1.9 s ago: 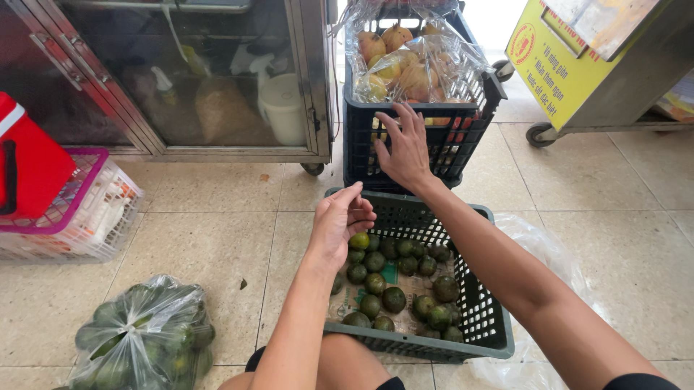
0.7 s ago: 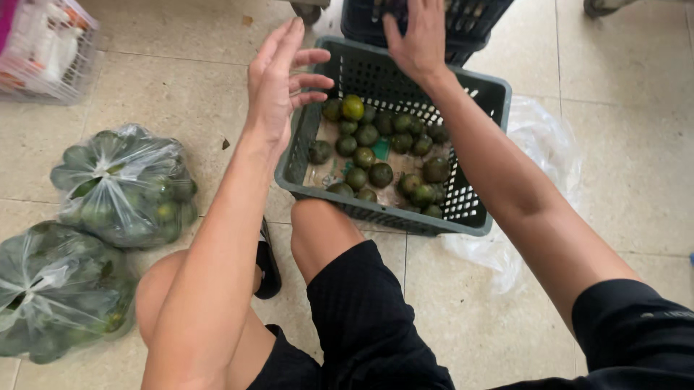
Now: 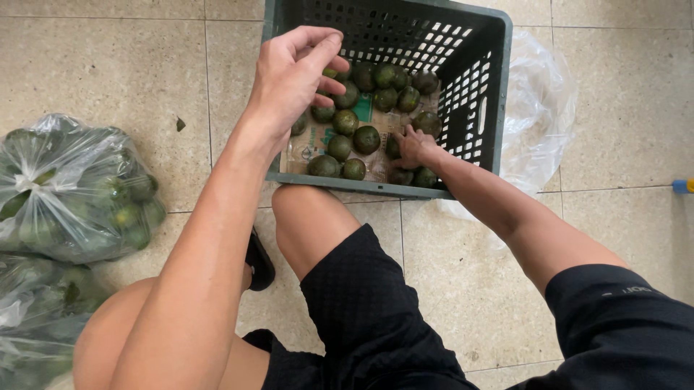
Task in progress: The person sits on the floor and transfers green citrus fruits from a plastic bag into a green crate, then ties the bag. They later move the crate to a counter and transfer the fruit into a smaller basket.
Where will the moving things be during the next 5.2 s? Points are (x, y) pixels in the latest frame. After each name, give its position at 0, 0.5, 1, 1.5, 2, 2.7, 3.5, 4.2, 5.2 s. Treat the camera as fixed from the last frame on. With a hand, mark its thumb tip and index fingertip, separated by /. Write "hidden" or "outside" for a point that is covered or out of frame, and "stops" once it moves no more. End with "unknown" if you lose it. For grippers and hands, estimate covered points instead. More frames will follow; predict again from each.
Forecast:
dark green plastic crate: (385, 103) (385, 103) (385, 103) (383, 87) (419, 61) outside outside hidden hidden
yellow-green citrus fruit: (322, 62) (322, 62) (322, 62) (330, 33) outside outside outside hidden hidden
left hand: (334, 38)/(341, 39) (315, 33)/(319, 36) (277, 92)/(248, 78) (289, 78)/(278, 78) (249, 9)/(232, 24) outside outside unknown
right hand: (392, 164)/(396, 129) (393, 156)/(398, 126) (484, 116)/(517, 85) (482, 101)/(488, 114) (573, 76)/(574, 104) outside outside unknown

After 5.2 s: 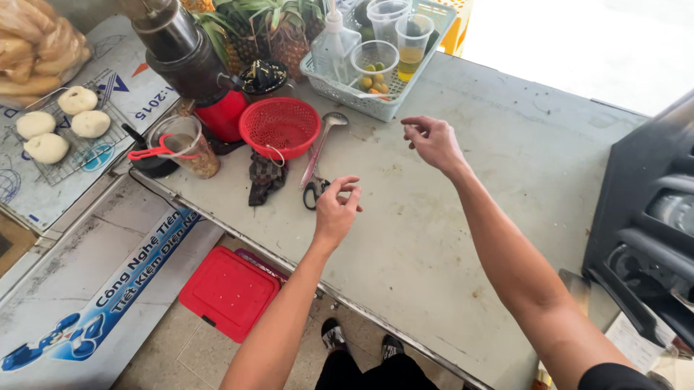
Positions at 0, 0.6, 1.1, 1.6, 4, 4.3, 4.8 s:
clear cup of yellow liquid: (412, 49) (401, 36) (396, 9) (387, 11) hidden hidden hidden
left hand: (358, 189)/(357, 180) (368, 131)/(368, 134) (372, 130)/(371, 136) (372, 133)/(370, 140) (253, 208)/(252, 197) (185, 308)/(197, 297) outside/(193, 381)
right hand: (408, 128)/(403, 121) (408, 46)/(413, 33) outside (411, 8)/(418, 7) unknown

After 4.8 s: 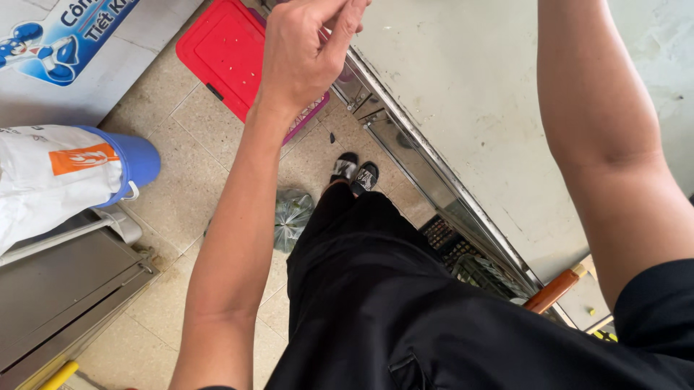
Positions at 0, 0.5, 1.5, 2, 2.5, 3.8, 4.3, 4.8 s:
left hand: (361, 1)/(368, 8) outside outside outside outside outside outside outside

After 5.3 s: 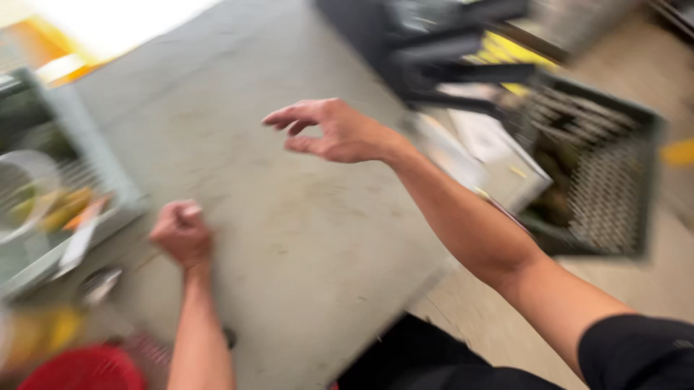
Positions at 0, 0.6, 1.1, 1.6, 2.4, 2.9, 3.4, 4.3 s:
yellow-green citrus fruit: hidden hidden (506, 217) (502, 228) (496, 243) (504, 235) (577, 182) (215, 232)
green citrus fruit: hidden hidden (525, 212) (525, 212) (529, 212) (532, 212) (640, 145) (184, 212)
green citrus fruit: hidden hidden (545, 217) (545, 217) (530, 218) (549, 208) (661, 136) (243, 171)
green citrus fruit: hidden hidden hidden hidden hidden (540, 235) (649, 170) (294, 185)
left hand: (192, 204)/(198, 210) outside (534, 218)/(523, 206) (500, 236)/(503, 217) (520, 238)/(505, 213) (537, 227)/(517, 208) (630, 154)/(600, 137) (155, 229)/(145, 190)
right hand: (292, 150)/(271, 126) outside (556, 235)/(562, 218) (545, 231)/(534, 212) (522, 237)/(523, 213) (533, 218)/(544, 201) (655, 142)/(620, 149) (263, 151)/(240, 176)

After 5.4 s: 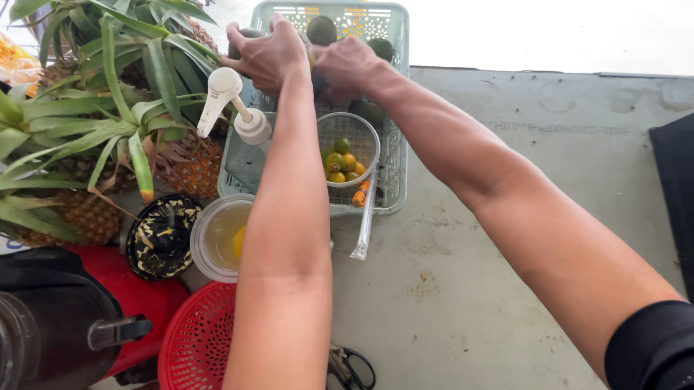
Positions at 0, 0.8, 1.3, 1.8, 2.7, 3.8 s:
plastic-wrapped straw: (365, 217) (365, 217) (365, 217) (365, 217) (404, 181) outside
left hand: (272, 22)/(227, 28) (313, 4)/(318, 8) (348, 4)/(334, 21) (294, 128)/(292, 134) (211, 156)/(205, 158) outside
right hand: (324, 97)/(315, 69) (331, 6)/(309, 32) (349, 15)/(345, 27) unknown

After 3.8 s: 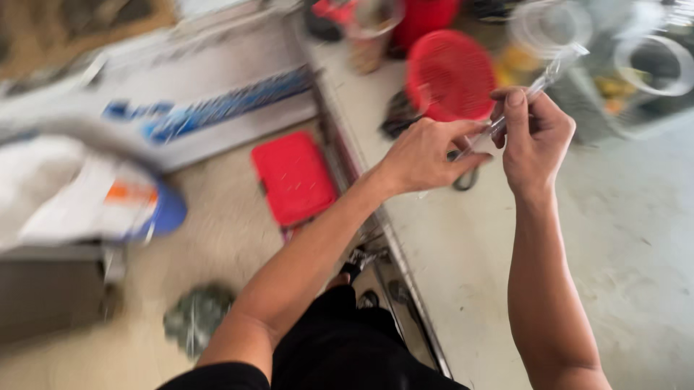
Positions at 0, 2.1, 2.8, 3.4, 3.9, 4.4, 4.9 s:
left hand: (486, 153)/(486, 127) outside outside outside outside outside outside
right hand: (515, 90)/(496, 95) outside outside outside outside outside outside

